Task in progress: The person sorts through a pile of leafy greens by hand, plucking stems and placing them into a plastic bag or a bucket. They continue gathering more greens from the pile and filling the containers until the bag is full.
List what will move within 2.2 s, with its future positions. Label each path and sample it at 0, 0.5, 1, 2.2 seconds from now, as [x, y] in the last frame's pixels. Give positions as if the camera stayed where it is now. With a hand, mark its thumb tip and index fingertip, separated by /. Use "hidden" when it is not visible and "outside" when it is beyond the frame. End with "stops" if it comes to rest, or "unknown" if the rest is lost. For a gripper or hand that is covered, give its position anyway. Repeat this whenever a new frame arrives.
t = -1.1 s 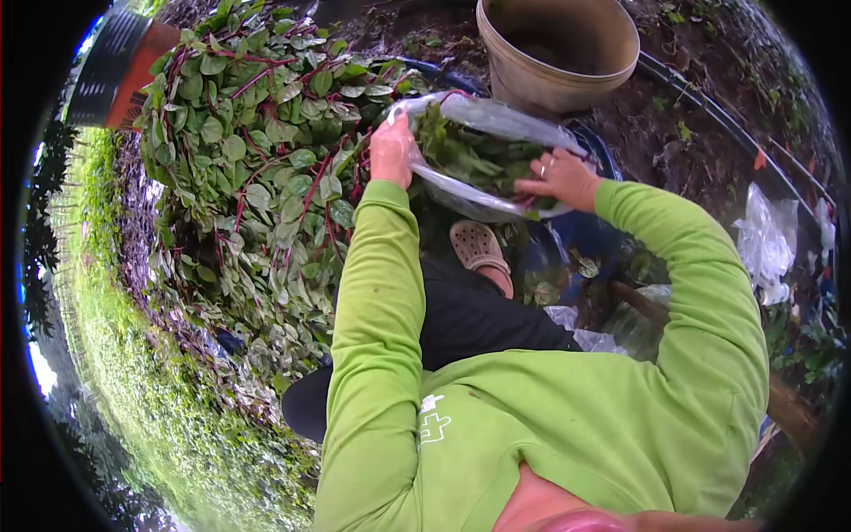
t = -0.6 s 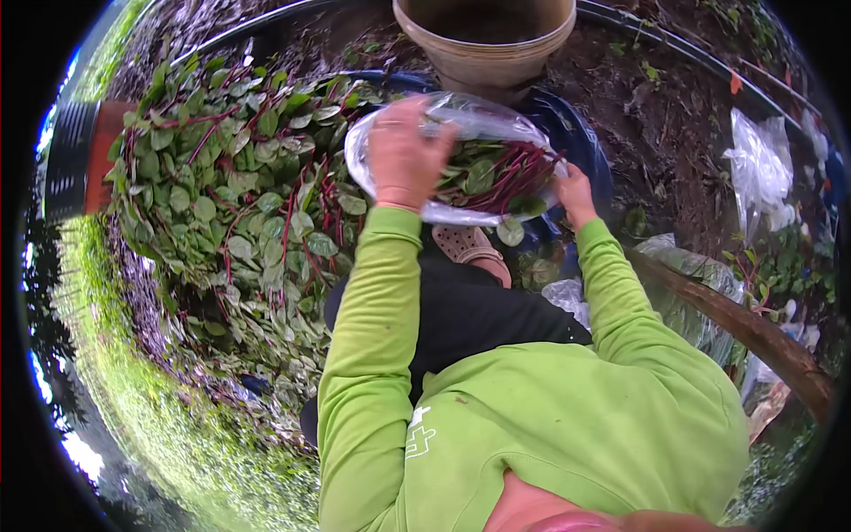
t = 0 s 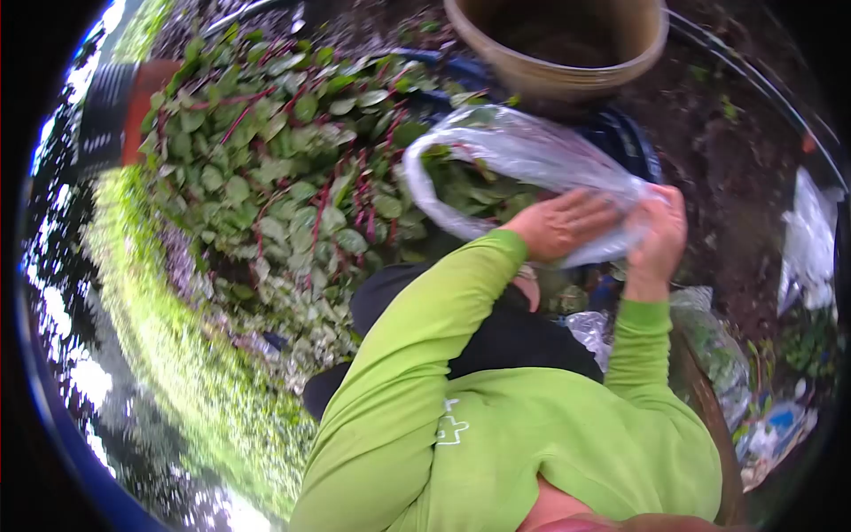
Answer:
clear plastic bag: [529, 184] [558, 181] [565, 191] [564, 171]
bunch of red-stemmed leafy greens: [495, 197] [534, 190] [568, 204] hidden
left hand: [577, 238]/[609, 220] [608, 223]/[629, 199] [532, 187]/[532, 180] [322, 193]/[323, 178]
right hand: [646, 195]/[650, 189] [675, 169]/[677, 168] [668, 180]/[672, 176] [672, 166]/[660, 173]

